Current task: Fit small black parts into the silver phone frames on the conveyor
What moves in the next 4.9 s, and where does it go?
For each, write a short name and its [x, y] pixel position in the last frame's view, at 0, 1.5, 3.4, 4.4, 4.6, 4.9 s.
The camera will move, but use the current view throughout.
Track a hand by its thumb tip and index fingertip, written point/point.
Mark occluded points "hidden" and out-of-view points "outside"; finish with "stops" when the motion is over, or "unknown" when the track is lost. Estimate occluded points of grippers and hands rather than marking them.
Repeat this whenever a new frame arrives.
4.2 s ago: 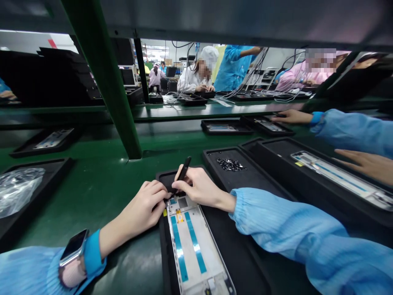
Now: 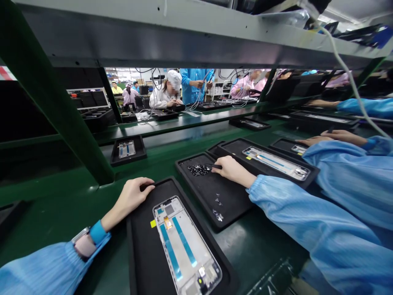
black tweezers: [217, 167] [161, 172] [158, 204] [171, 196] stops
left hand: [154, 185]/[155, 184] [147, 186]/[147, 171] [150, 217]/[150, 214] [157, 211]/[161, 207] stops
right hand: [212, 170]/[214, 170] [157, 171]/[158, 170] [155, 216]/[153, 214] [167, 202]/[168, 205] stops

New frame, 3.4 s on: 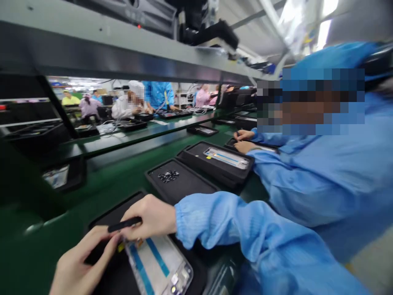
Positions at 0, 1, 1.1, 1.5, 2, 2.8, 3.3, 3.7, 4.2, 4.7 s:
black tweezers: [125, 224] [141, 212] [141, 213] [141, 215] [139, 221] [137, 203] stops
left hand: [116, 242]/[116, 239] [126, 232]/[131, 227] [126, 232]/[131, 228] [125, 232]/[129, 230] [126, 232]/[131, 228] [126, 231]/[133, 230] [128, 226]/[131, 230] [128, 227]/[132, 233] [127, 229]/[133, 230] [125, 229]/[134, 223]
right hand: [122, 239]/[120, 238] [137, 219]/[139, 222] [137, 220]/[138, 222] [139, 220]/[137, 222] [140, 223]/[137, 224] [136, 220]/[136, 222] [138, 218]/[136, 221] [139, 219]/[137, 221] [137, 220]/[134, 222] [137, 220]/[134, 223]

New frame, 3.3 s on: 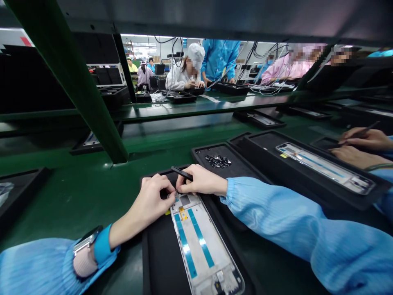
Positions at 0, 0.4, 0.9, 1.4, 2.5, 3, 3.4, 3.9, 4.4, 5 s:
right hand: [182, 190]/[179, 192] [182, 191]/[180, 191] [181, 191]/[177, 192] [180, 191]/[177, 193] [173, 183]/[179, 182] [172, 186]/[177, 189] [176, 180]/[180, 182] [176, 180]/[181, 182] [175, 183]/[179, 187] [175, 180]/[180, 182]

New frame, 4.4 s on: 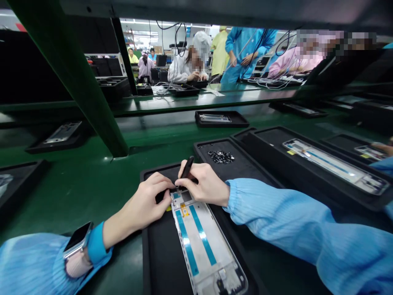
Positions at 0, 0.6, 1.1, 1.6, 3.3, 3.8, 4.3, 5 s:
black tweezers: [185, 171] [188, 166] [188, 162] [201, 153] hidden [237, 150] [231, 156] [224, 159]
black tray with silver phone frame: [194, 234] [194, 234] [194, 234] [164, 167] [150, 120] stops
black tray with silver phone frame: [220, 119] [220, 119] [220, 119] [220, 119] [159, 220] [169, 221] [181, 223] [187, 227]
left hand: [168, 191]/[178, 190] [167, 189]/[176, 190] outside [164, 206]/[166, 201] [136, 152]/[141, 149] unknown
right hand: [176, 178]/[181, 182] [177, 175]/[182, 177] [178, 170]/[183, 170] [187, 154]/[191, 158] [212, 292]/[212, 289] [230, 152]/[228, 154] [224, 157]/[222, 157] [221, 160]/[218, 160]

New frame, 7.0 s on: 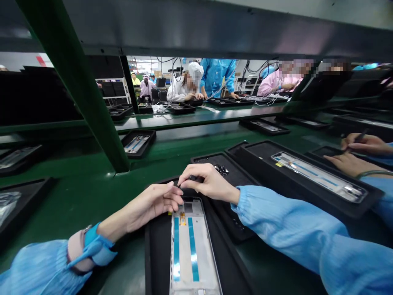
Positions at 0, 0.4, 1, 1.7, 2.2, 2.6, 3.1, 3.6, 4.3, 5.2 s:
black tweezers: [195, 178] [196, 177] [194, 183] [180, 198] [180, 200] [180, 200] [178, 207] [177, 190] [189, 181] [182, 186]
left hand: [179, 183]/[184, 193] [178, 189]/[176, 194] [177, 196]/[182, 189] [165, 206]/[170, 200] [167, 202]/[170, 201] [167, 202]/[170, 201] [165, 207]/[174, 204] [165, 209]/[175, 212] [161, 208]/[172, 210] [161, 207]/[170, 211]
right hand: [181, 185]/[180, 185] [181, 184]/[178, 185] [184, 190]/[185, 194] [175, 202]/[174, 205] [181, 205]/[176, 204] [179, 205]/[176, 204] [180, 209]/[177, 206] [178, 202]/[177, 205] [179, 169]/[179, 189] [171, 196]/[174, 199]

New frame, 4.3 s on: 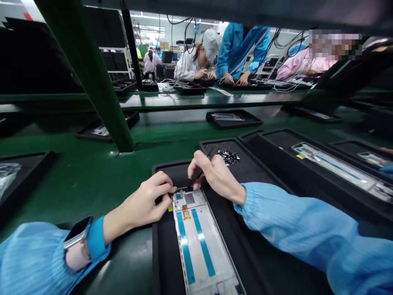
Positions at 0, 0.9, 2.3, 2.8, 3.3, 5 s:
black tweezers: [203, 166] [192, 171] [229, 118] [215, 114] [205, 112] outside
black tray with silver phone frame: [198, 235] [198, 235] [200, 227] [159, 122] [152, 117] [152, 117]
black tray with silver phone frame: [232, 118] [232, 118] [232, 118] [221, 116] [198, 114] [163, 222]
left hand: [168, 192]/[179, 194] [168, 191]/[177, 195] [180, 252]/[184, 257] [162, 141]/[160, 138] [163, 136]/[161, 131] unknown
right hand: [193, 152]/[189, 174] [180, 181]/[183, 184] [214, 124]/[216, 135] [200, 123]/[203, 119] [205, 124]/[208, 122] outside/[208, 290]

